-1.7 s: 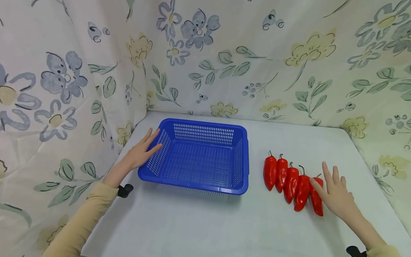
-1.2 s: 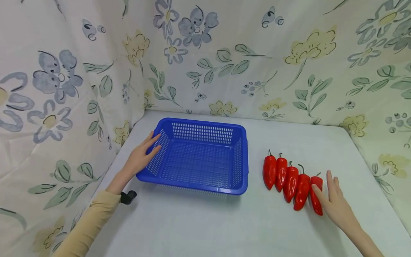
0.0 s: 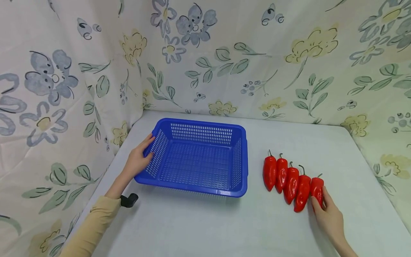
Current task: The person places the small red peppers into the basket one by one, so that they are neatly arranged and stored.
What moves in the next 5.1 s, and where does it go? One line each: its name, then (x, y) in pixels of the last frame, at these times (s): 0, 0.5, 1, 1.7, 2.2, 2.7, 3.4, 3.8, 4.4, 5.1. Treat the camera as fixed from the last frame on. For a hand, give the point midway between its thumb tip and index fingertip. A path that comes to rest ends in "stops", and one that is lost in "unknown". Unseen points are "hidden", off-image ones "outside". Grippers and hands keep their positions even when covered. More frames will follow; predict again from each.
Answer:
small red pepper: (317, 193) (317, 194) (320, 194) (318, 187) (308, 172) (286, 160) (238, 152) (217, 152) (187, 151) (179, 154)
right hand: (322, 192) (321, 193) (325, 193) (325, 187) (314, 173) (291, 159) (241, 150) (219, 150) (187, 149) (179, 150)

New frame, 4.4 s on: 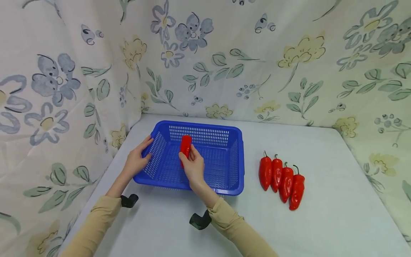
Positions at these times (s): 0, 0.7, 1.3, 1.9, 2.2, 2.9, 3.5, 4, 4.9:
small red pepper: (186, 149) (178, 153) (169, 162) stops
right hand: (185, 149) (177, 151) (173, 152) (177, 152) (182, 151) (198, 152) (209, 155) (221, 156) (251, 165)

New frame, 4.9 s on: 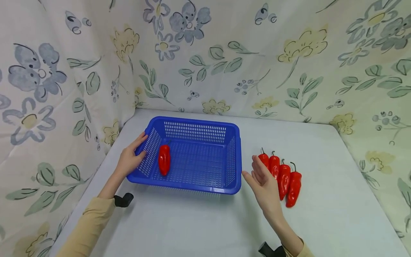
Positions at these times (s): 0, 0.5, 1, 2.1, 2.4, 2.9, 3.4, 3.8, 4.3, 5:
small red pepper with long curved stem: (294, 188) (294, 188) (294, 188) (294, 188) (294, 186) (295, 186) (296, 184) (297, 178) (292, 168) (275, 157)
right hand: (250, 164) (268, 169) (284, 171) (303, 181) (300, 183) (300, 184) (302, 182) (304, 177) (299, 166) (281, 152)

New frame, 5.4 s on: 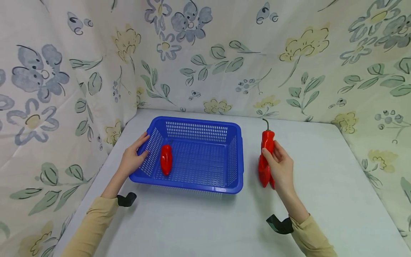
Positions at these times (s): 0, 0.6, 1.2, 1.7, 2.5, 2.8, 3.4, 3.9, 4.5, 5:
small red pepper with long curved stem: (266, 149) (246, 143) (220, 133) (198, 134) (181, 147) (178, 152) (177, 157) (175, 163) stops
right hand: (271, 145) (250, 138) (223, 127) (201, 128) (181, 142) (178, 148) (176, 153) (179, 152) (187, 148) (199, 146)

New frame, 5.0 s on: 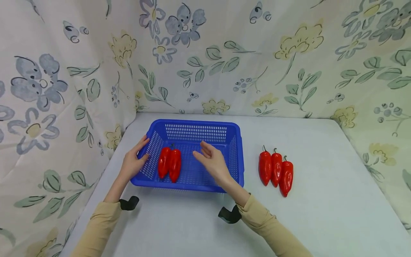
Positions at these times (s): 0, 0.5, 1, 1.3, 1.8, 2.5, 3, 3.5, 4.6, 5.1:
right hand: (197, 147) (209, 147) (228, 149) (238, 150) (257, 151) (283, 155) (296, 163) (291, 170) (294, 170) (298, 167)

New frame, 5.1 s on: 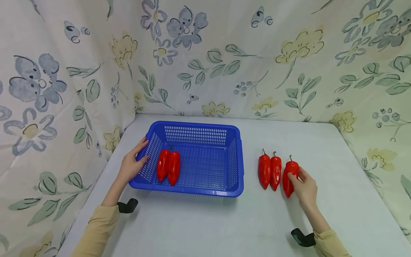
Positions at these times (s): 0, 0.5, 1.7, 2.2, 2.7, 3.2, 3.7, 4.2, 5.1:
small red pepper: (290, 178) (292, 172) (290, 157) (275, 151) (256, 150) (237, 151) (218, 154) (206, 156) (187, 161)
right hand: (298, 170) (301, 164) (301, 147) (285, 143) (263, 139) (243, 141) (221, 144) (207, 146) (188, 152)

